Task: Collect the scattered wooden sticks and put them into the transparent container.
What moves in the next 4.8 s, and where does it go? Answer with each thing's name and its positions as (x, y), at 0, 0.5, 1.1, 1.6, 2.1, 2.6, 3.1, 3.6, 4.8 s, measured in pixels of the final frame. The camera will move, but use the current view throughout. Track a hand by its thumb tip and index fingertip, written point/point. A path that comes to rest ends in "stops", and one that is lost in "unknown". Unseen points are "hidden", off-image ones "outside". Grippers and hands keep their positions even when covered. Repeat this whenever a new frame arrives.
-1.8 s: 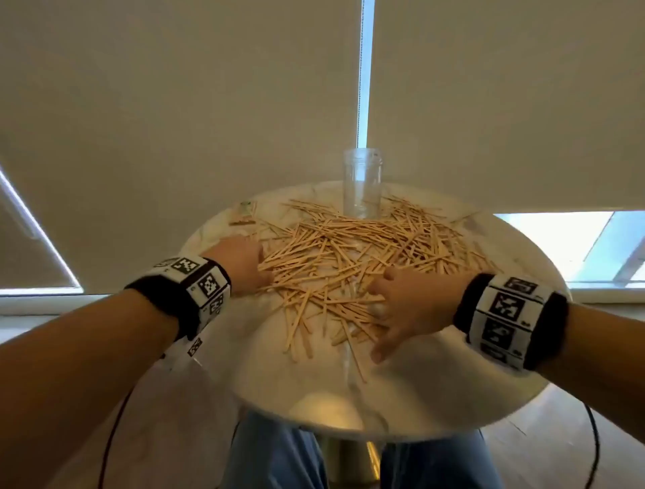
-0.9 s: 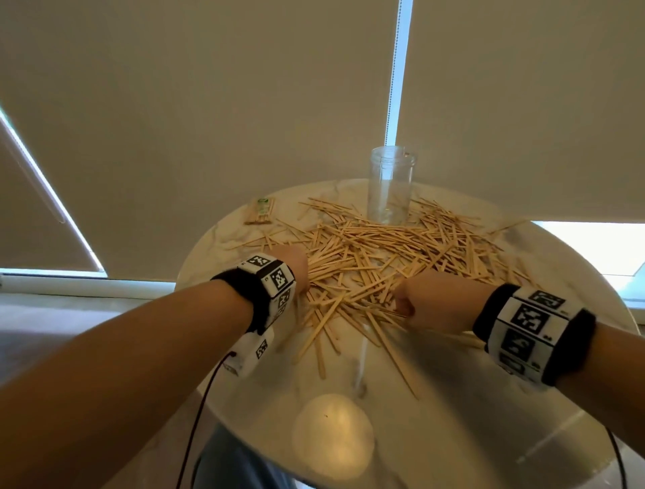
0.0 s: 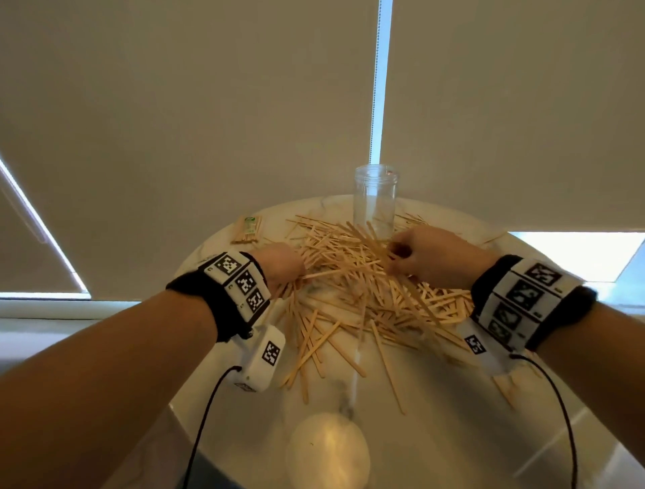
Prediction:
bundle of wooden sticks: (300, 274) (310, 265) (331, 251) (331, 244) (330, 234) (326, 207) (360, 215) (365, 211) (347, 227)
left hand: (301, 274)/(302, 278) (310, 276)/(316, 272) (340, 259)/(353, 261) (336, 250)/(338, 259) (341, 239)/(342, 253) (335, 211)/(346, 215) (368, 230)/(372, 240) (375, 228)/(380, 236) (367, 237)/(350, 256)
right hand: (381, 268)/(387, 268) (333, 257)/(341, 254) (340, 244)/(340, 259) (350, 240)/(345, 225) (367, 212)/(370, 220) (344, 236)/(345, 249) (343, 148)/(339, 109) (372, 152)/(355, 163) (387, 151)/(381, 168)

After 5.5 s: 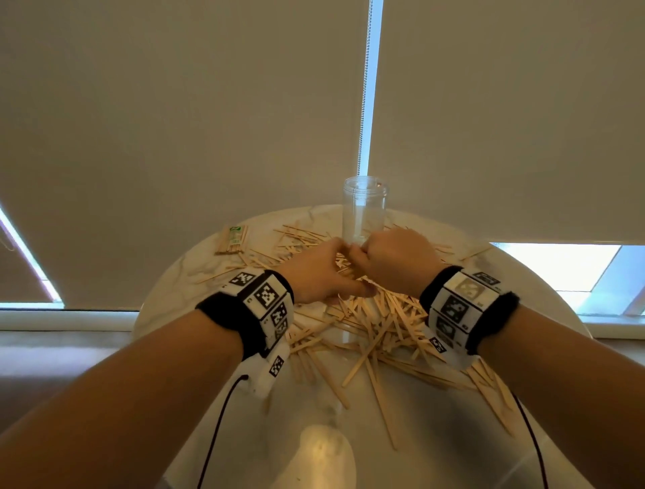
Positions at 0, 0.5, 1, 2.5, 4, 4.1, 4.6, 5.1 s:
bundle of wooden sticks: (345, 264) (351, 246) (387, 174) (363, 226) stops
bundle of wooden sticks: hidden hidden hidden hidden (382, 333) (386, 326) (375, 282) (312, 265)
left hand: (379, 288)/(359, 260) (329, 212)/(352, 236) (352, 169)/(347, 189) (321, 348)/(274, 334) (314, 242)/(310, 286) (316, 228)/(314, 281) (348, 245)/(336, 285) (320, 245)/(322, 262)
right hand: (348, 240)/(372, 268) (372, 215)/(384, 251) (398, 151)/(415, 174) (360, 339)/(415, 338) (382, 319)/(393, 330) (380, 317)/(389, 330) (371, 297)/(373, 304) (330, 294)/(329, 289)

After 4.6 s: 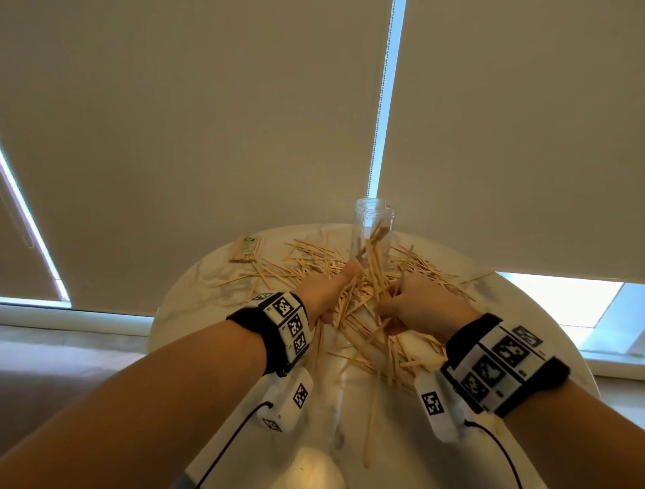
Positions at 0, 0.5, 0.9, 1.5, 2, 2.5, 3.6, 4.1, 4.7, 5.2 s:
bundle of wooden sticks: (381, 292) (323, 274) (321, 271) (341, 274) (352, 283) (352, 294) (334, 257) (344, 271) (350, 270) (350, 259)
left hand: (358, 257)/(343, 296) (332, 257)/(332, 274) (328, 240)/(332, 259) (356, 243)/(358, 265) (386, 260)/(369, 280) (382, 267)/(373, 279) (331, 233)/(366, 248) (334, 230)/(344, 243) (335, 251)/(339, 263) (336, 231)/(341, 266)
right hand: (377, 307)/(379, 313) (340, 301)/(338, 296) (356, 272)/(358, 272) (347, 210)/(363, 216) (350, 193)/(344, 193) (353, 223)/(349, 243) (334, 282)/(332, 292) (336, 285)/(345, 293) (352, 280)/(364, 275) (354, 249)/(373, 272)

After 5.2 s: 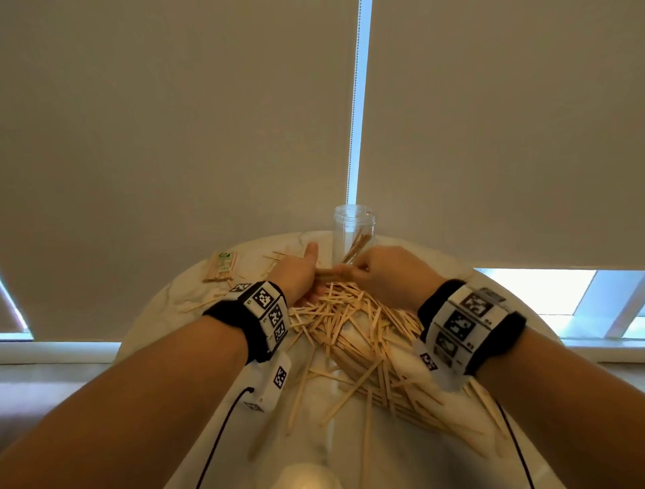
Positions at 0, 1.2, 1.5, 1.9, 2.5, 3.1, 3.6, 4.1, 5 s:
bundle of wooden sticks: (331, 274) (353, 240) (352, 246) stops
bundle of wooden sticks: hidden hidden hidden hidden (368, 366) (367, 356) (345, 296) (306, 298) (316, 265)
left hand: (314, 244)/(322, 282) (356, 245)/(332, 219) (336, 281)/(317, 279) (313, 411)/(267, 390) (294, 374)/(287, 362) (282, 343)/(279, 348) (350, 257)/(336, 296) (315, 277)/(319, 295) (328, 245)/(339, 262)
right hand: (334, 265)/(356, 287) (348, 221)/(354, 218) (353, 213)/(365, 216) (348, 409)/(400, 387) (363, 378)/(380, 369) (377, 355)/(390, 364) (344, 300)/(344, 315) (315, 311)/(310, 309) (327, 229)/(334, 222)

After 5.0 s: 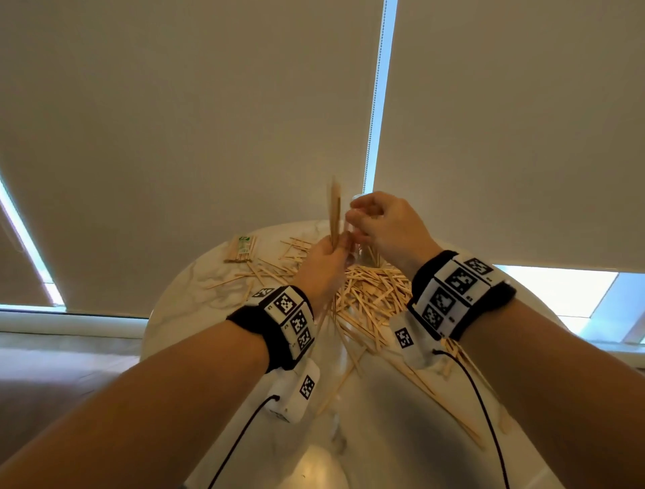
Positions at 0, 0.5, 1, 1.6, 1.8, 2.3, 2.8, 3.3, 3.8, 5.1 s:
bundle of wooden sticks: (335, 247) (316, 233) (330, 261) (339, 280) (306, 271) (289, 272) (293, 273) (278, 257) (308, 237) (317, 240)
left hand: (347, 228)/(357, 245) (312, 202)/(324, 213) (355, 235)/(354, 254) (364, 270)/(362, 279) (325, 241)/(327, 260) (288, 239)/(291, 251) (294, 240)/(297, 251) (287, 226)/(289, 244) (335, 192)/(333, 219) (322, 213)/(327, 218)
right hand: (347, 213)/(354, 207) (333, 302)/(332, 310) (344, 276)/(342, 262) (332, 232)/(330, 251) (347, 223)/(349, 232) (322, 287)/(344, 280) (337, 295)/(340, 286) (346, 251)/(348, 253) (335, 240)/(333, 241) (333, 240)/(329, 245)

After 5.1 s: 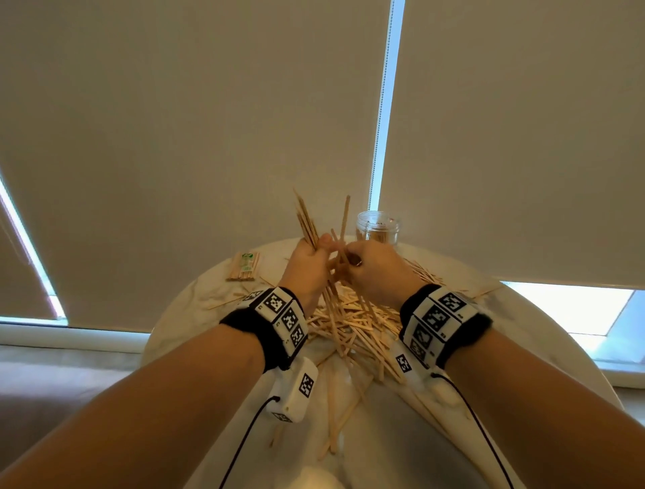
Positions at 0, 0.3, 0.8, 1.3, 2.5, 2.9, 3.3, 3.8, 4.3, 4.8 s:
bundle of wooden sticks: (321, 262) (322, 256) (295, 255) (344, 271) (327, 254) (329, 253) (343, 258) (359, 288) (366, 284) (399, 204)
left hand: (327, 234)/(332, 239) (329, 234)/(332, 238) (301, 233)/(306, 238) (362, 243)/(360, 251) (326, 230)/(328, 233) (332, 239)/(335, 240) (351, 231)/(338, 237) (366, 260)/(356, 282) (357, 263)/(355, 279) (346, 228)/(338, 229)
right hand: (338, 262)/(335, 268) (333, 270)/(326, 262) (365, 263)/(359, 259) (354, 210)/(349, 206) (334, 309)/(337, 304) (336, 291)/(342, 290) (356, 281)/(365, 298) (358, 305)/(370, 304) (365, 296)/(372, 288) (398, 197)/(419, 215)

